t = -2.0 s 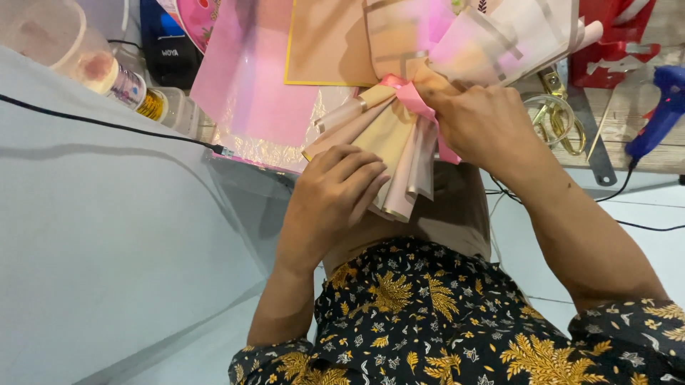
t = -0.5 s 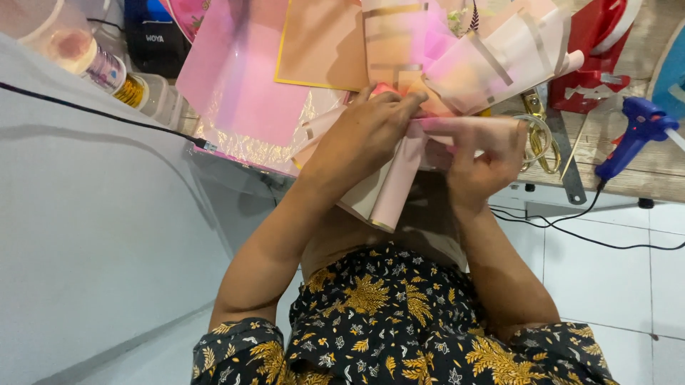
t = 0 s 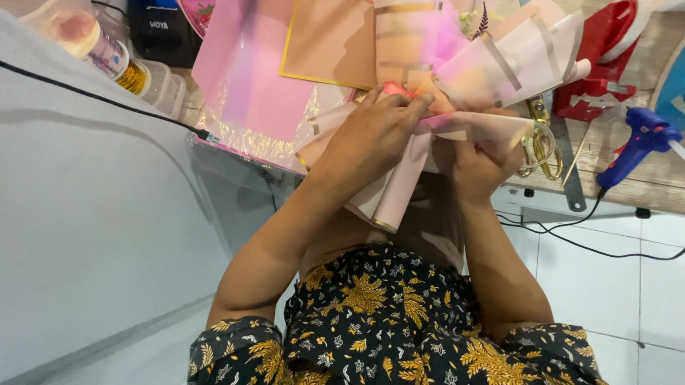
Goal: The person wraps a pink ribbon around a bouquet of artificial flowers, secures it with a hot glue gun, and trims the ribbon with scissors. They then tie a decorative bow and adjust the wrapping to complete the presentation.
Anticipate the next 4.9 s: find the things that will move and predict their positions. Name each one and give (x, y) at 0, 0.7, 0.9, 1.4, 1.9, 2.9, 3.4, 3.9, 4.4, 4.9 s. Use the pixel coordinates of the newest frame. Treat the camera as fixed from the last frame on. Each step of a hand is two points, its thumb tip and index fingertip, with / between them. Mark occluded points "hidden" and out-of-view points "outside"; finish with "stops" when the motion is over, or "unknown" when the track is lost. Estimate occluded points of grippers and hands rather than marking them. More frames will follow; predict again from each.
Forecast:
paper-wrapped flower bouquet: (423, 88) (416, 91) (417, 90) (414, 92) (442, 101) (385, 93) stops
pink satin ribbon: (430, 122) (432, 127) (434, 128) (432, 129) (444, 134) (439, 139) (448, 128) (423, 126) (397, 146) (390, 135)
gold-handled scissors: (539, 120) (539, 120) (539, 120) (539, 120) (539, 120) (539, 120) (539, 120) (539, 120) (530, 132) (582, 187)
thin clear tape roll: (532, 143) (532, 143) (532, 143) (532, 143) (532, 143) (532, 143) (523, 161) (550, 140) (475, 101) (475, 101)
left hand: (405, 121)/(423, 108) (404, 119)/(417, 115) (407, 119)/(417, 118) (394, 123)/(415, 118) (340, 179)/(363, 168) (415, 221)/(421, 199) (398, 129)/(412, 115) (370, 172)/(365, 171) (365, 135)/(341, 134) (362, 102)/(350, 78)
right hand: (451, 116)/(468, 132) (448, 198)/(466, 216) (458, 195)/(494, 196) (428, 232)/(455, 229) (522, 180)/(510, 180) (471, 141)/(441, 133) (511, 162)/(531, 167) (555, 136)/(558, 141) (513, 168)/(533, 176) (568, 222)/(584, 223)

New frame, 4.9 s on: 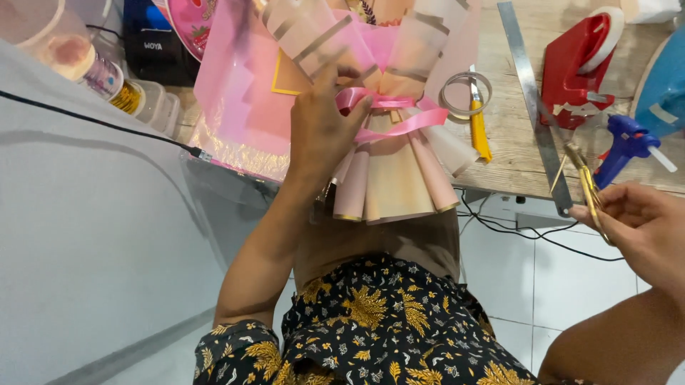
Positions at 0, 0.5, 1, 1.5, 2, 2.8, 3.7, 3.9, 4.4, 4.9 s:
pink satin ribbon: (398, 128) (419, 128) (420, 122) (421, 117) (424, 116) (426, 115) (430, 130) (434, 177) (444, 164) (426, 164)
gold-handled scissors: (584, 176) (420, 189) (417, 171) (418, 168) (419, 168) (421, 165) (556, 157) (539, 146) (509, 115) (509, 115)
left hand: (368, 100)/(356, 77) (382, 93)/(358, 79) (382, 97)/(361, 81) (392, 92)/(363, 76) (386, 92)/(362, 76) (387, 103)/(367, 82) (431, 181)/(423, 166) (472, 262)/(473, 254) (443, 212)/(451, 162) (431, 201)/(438, 152)
right hand: (572, 212)/(587, 212) (453, 207)/(443, 255) (433, 186)/(433, 227) (427, 185)/(437, 223) (431, 189)/(445, 226) (431, 186)/(442, 223) (524, 190)/(535, 207) (521, 165)/(534, 178) (469, 198)/(456, 151) (435, 176)/(433, 174)

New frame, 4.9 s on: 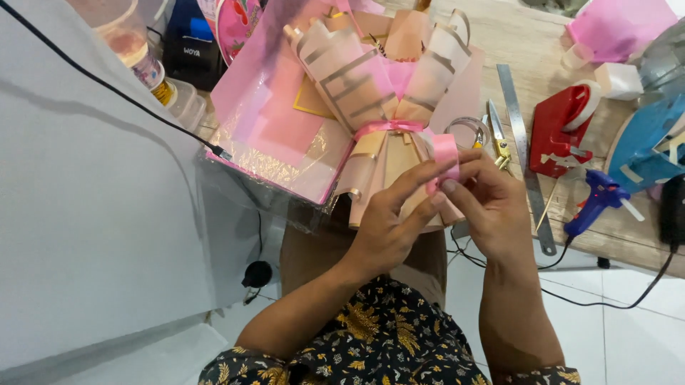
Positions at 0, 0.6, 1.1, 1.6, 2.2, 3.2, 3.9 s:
pink satin ribbon: (444, 160) (416, 178) (465, 195) (481, 212) (478, 218) (462, 208) (522, 189)
left hand: (442, 197)/(451, 157) (412, 173)/(388, 132) (464, 205)/(448, 172) (475, 211)/(452, 183) (478, 220)/(456, 193) (413, 172)/(384, 183) (436, 196)/(398, 211)
right hand: (443, 183)/(441, 181) (411, 192)/(411, 195) (472, 202)/(461, 193) (468, 216)/(456, 216) (474, 222)/(459, 215) (460, 242)/(490, 234) (587, 162)/(590, 152)

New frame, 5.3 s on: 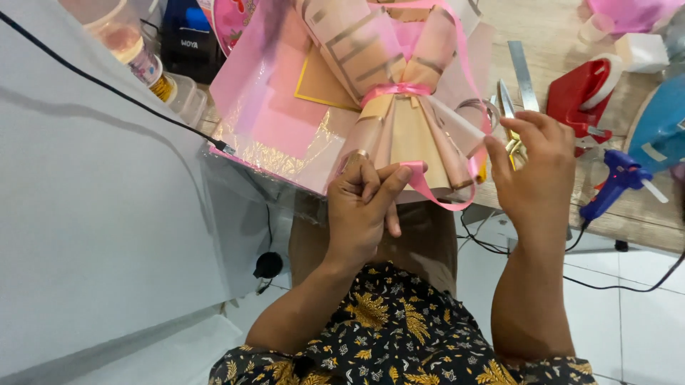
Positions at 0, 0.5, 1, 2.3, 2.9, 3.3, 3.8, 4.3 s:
pink satin ribbon: (433, 198) (437, 212) (471, 211) (437, 206) (465, 188) (454, 193) (508, 168) (418, 197)
left hand: (402, 171)/(364, 197) (412, 187)/(380, 208) (454, 226)/(445, 229) (442, 260)/(450, 245) (413, 241)/(417, 243) (349, 135)/(350, 143) (406, 153)/(375, 162) (283, 113)/(309, 99)
right hand: (489, 138)/(502, 120) (435, 246)/(440, 233) (491, 167)/(473, 163) (450, 182)/(432, 175) (545, 130)/(535, 109) (534, 237)/(525, 216) (608, 164)/(625, 151) (496, 211)/(492, 196)

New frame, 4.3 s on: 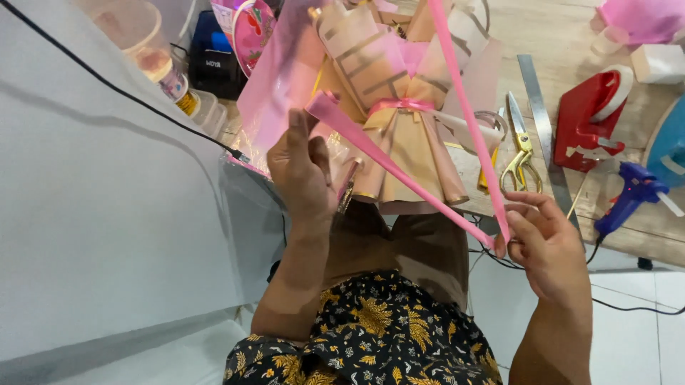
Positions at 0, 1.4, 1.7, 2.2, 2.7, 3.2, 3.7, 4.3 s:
pink satin ribbon: (428, 198) (383, 188) (457, 255) (466, 230) (393, 109) (373, 134) (382, 165) (463, 255)
left hand: (296, 115)/(322, 103) (411, 188)/(394, 78) (436, 346)/(484, 224) (448, 338)/(476, 221) (398, 133)/(321, 56) (427, 182)/(344, 76) (425, 196)/(364, 91) (440, 358)/(486, 230)
right hand: (511, 214)/(507, 199) (433, 265)/(424, 254) (491, 181)/(474, 165) (499, 129)/(495, 107) (569, 264)/(569, 234) (519, 194)/(546, 178) (419, 258)/(407, 245) (494, 156)/(481, 153)

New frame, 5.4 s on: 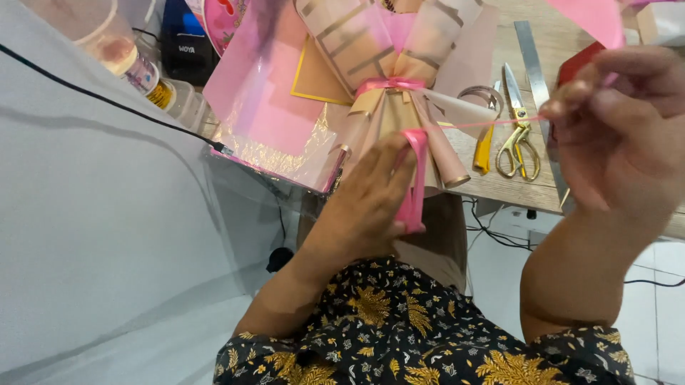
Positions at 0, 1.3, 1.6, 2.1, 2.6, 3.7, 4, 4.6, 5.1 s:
pink satin ribbon: (415, 171) (347, 101) (326, 114) (350, 160) (419, 201) (354, 180) (335, 192) (346, 196) (344, 197)
gold-handled scissors: (521, 120) (521, 120) (521, 120) (521, 120) (521, 120) (543, 189) (444, 228) (447, 223) (445, 220)
left hand: (421, 227)/(414, 148) (403, 148)/(325, 70) (364, 131)/(269, 73) (377, 159)/(359, 125) (466, 208)/(451, 201) (376, 153)/(379, 160) (364, 166)/(358, 182) (390, 175)/(344, 198) (385, 174)/(342, 196)
right hand: (596, 98)/(608, 64) (402, 140)/(387, 131) (396, 171)/(391, 177) (434, 201)/(433, 201) (460, 207)/(459, 211) (567, 261)/(530, 256) (493, 266)/(489, 275) (480, 269)/(496, 272) (470, 270)/(500, 267)

